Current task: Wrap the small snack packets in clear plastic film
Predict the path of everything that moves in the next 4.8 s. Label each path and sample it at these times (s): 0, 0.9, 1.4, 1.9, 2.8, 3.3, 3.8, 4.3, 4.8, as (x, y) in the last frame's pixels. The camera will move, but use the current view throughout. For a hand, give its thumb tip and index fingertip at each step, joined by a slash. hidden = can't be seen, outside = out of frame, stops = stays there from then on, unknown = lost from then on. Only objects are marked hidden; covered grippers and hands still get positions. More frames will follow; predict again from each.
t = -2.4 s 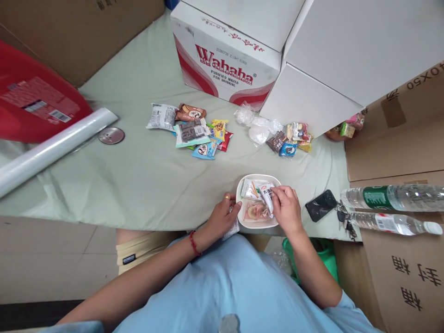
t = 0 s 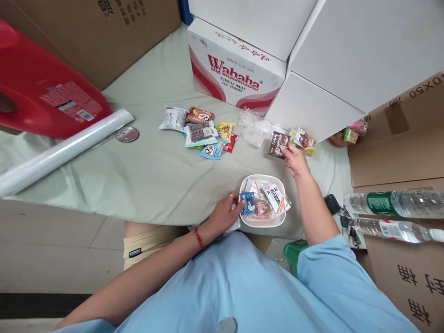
brown cocoa snack packet: (279, 144) (259, 190) (263, 186) stops
yellow cake packet: (309, 148) (309, 148) (309, 148) (312, 148) (259, 209) (270, 206) stops
red and white snack packet: (305, 140) (305, 140) (305, 140) (305, 140) (305, 140) (305, 140) (295, 161) (284, 184) (263, 184)
clear plastic film sheet: (234, 226) (228, 214) (224, 207) hidden hidden hidden (215, 199) hidden hidden
left hand: (244, 200)/(241, 203) (245, 192)/(242, 190) (230, 189)/(227, 188) (228, 197)/(228, 198) (229, 195)/(229, 194) (247, 201)/(259, 193) (219, 183)/(225, 183) (248, 193)/(256, 186) (242, 186)/(243, 181)
right hand: (279, 145)/(278, 149) (270, 190)/(265, 186) (320, 149)/(315, 153) (315, 141)/(316, 144) (265, 210)/(255, 207) (306, 167)/(300, 167) unknown

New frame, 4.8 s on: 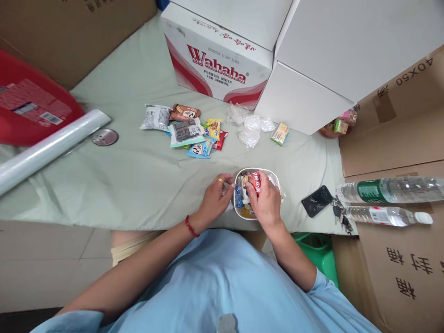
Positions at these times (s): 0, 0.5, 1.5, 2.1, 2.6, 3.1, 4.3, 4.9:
dark blue snack packet: (239, 194) (239, 194) (238, 198) (236, 200) (236, 200) (236, 200) (236, 195) (253, 180)
yellow cake packet: (248, 211) (257, 208) (256, 213) (256, 213) (256, 213) (256, 213) (257, 217) (262, 214)
red and white snack packet: (254, 182) (277, 182) (265, 187) (265, 187) (271, 187) (271, 187) (270, 188) (275, 185)
green and yellow cracker packet: (280, 134) (280, 134) (280, 134) (280, 134) (280, 133) (290, 139) (250, 193) (253, 192)
clear plastic film sheet: hidden hidden hidden hidden (221, 217) hidden hidden (233, 217)
left hand: (234, 185)/(234, 180) (239, 189)/(235, 178) (233, 186)/(238, 181) (227, 185)/(233, 181) (224, 196)/(227, 200) (224, 197)/(227, 202) (242, 195)/(236, 178) (237, 190)/(235, 177)
right hand: (248, 182)/(256, 171) (283, 175)/(286, 169) (270, 178)/(267, 174) (272, 179)/(274, 172) (284, 133)/(286, 142) (291, 142)/(294, 138) (281, 191)/(273, 184) (289, 190)/(286, 185)

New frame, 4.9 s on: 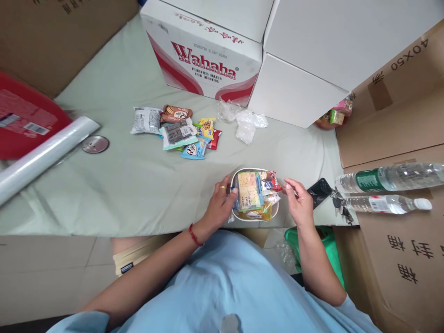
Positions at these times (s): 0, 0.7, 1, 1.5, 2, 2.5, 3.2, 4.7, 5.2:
white plastic bowl: (255, 195) (278, 168) (293, 142) (293, 138) stops
dark blue snack packet: (250, 178) (263, 166) (284, 133) stops
yellow cake packet: (260, 212) (283, 179) (297, 147) stops
red and white snack packet: (271, 182) (294, 158) (313, 135) (309, 131) stops
green and yellow cracker packet: (250, 191) (277, 160) (297, 129) (293, 126) stops
clear plastic film sheet: (231, 216) (179, 207) (181, 210) (186, 192) (204, 187) (208, 191) (220, 195) (216, 190) (200, 197)
left hand: (233, 189)/(231, 176) (170, 187)/(172, 184) (172, 190)/(173, 186) (183, 196)/(175, 182) (202, 189)/(202, 189) (207, 193)/(206, 196) (209, 201)/(206, 186) (206, 200)/(199, 182) (184, 190)/(184, 186)
right hand: (287, 186)/(283, 181) (292, 181)/(291, 184) (304, 153)/(303, 153) (250, 187)/(247, 186) (205, 195)/(207, 191) (215, 191)/(219, 190) (228, 193)/(234, 193) (216, 207)/(218, 208) (221, 207)/(225, 207)

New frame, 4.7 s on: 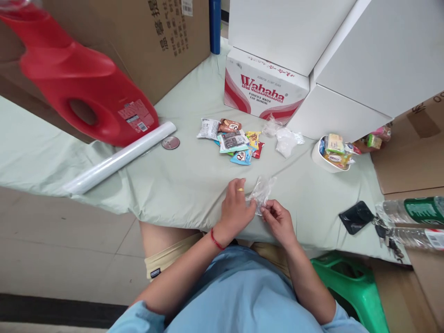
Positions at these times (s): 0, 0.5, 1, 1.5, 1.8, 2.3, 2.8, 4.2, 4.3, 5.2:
clear plastic film sheet: (262, 192) (249, 196) (250, 196) (254, 188) (255, 190) (252, 183) (226, 186) (233, 201) (233, 203) (244, 203)
left hand: (251, 200)/(247, 182) (236, 187)/(236, 184) (237, 185)/(236, 191) (216, 175)/(216, 180) (217, 177)/(219, 181) (225, 161)/(217, 153) (251, 206)/(248, 207) (225, 228)/(223, 235) (225, 231)/(221, 239) (225, 212)/(217, 195)
right hand: (261, 208)/(261, 210) (267, 209)/(267, 211) (262, 195)/(262, 197) (289, 195)/(291, 197) (292, 193)/(290, 189) (283, 204)/(282, 201) (256, 213)/(250, 209) (246, 184)/(247, 177) (239, 189)/(240, 180) (270, 186)/(270, 189)

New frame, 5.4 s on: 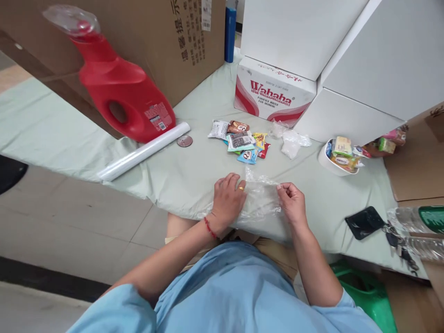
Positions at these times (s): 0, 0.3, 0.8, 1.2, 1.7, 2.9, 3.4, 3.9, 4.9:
clear plastic film sheet: (255, 197) (253, 195) (260, 199) (263, 202) (258, 202) (258, 202) (258, 202) (261, 199) (263, 184)
light blue snack packet: (248, 156) (248, 156) (248, 156) (248, 156) (251, 157) (263, 191) (262, 193) (265, 191) (265, 191)
left hand: (245, 191)/(244, 185) (232, 163)/(232, 170) (241, 188)/(245, 179) (238, 186)/(242, 177) (241, 188)/(244, 176) (241, 188)/(243, 174) (240, 187)/(241, 172) (225, 226)/(239, 216) (237, 174)/(233, 183)
right hand: (278, 185)/(279, 189) (286, 190)/(288, 195) (293, 183)/(291, 191) (302, 169)/(301, 171) (252, 149)/(259, 153) (262, 198)/(258, 183) (263, 200)/(260, 183) (287, 229)/(286, 216) (292, 180)/(287, 176)

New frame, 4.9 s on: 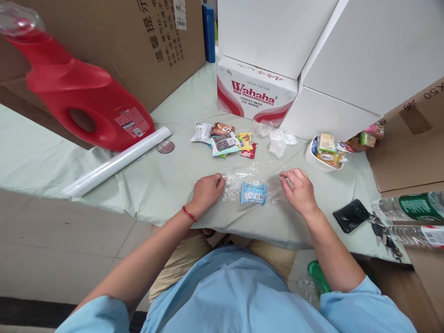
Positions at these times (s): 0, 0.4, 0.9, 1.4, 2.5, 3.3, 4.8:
left hand: (223, 179)/(220, 187) (206, 180)/(205, 175) (250, 213)/(258, 206) (210, 184)/(208, 175) (254, 202)/(256, 191) (222, 184)/(219, 179) (254, 212)/(264, 204)
right hand: (279, 181)/(274, 177) (246, 192)/(239, 187) (246, 192)/(240, 183) (244, 191)/(240, 173) (255, 179)/(255, 179) (251, 207)/(241, 195) (268, 190)/(268, 194)

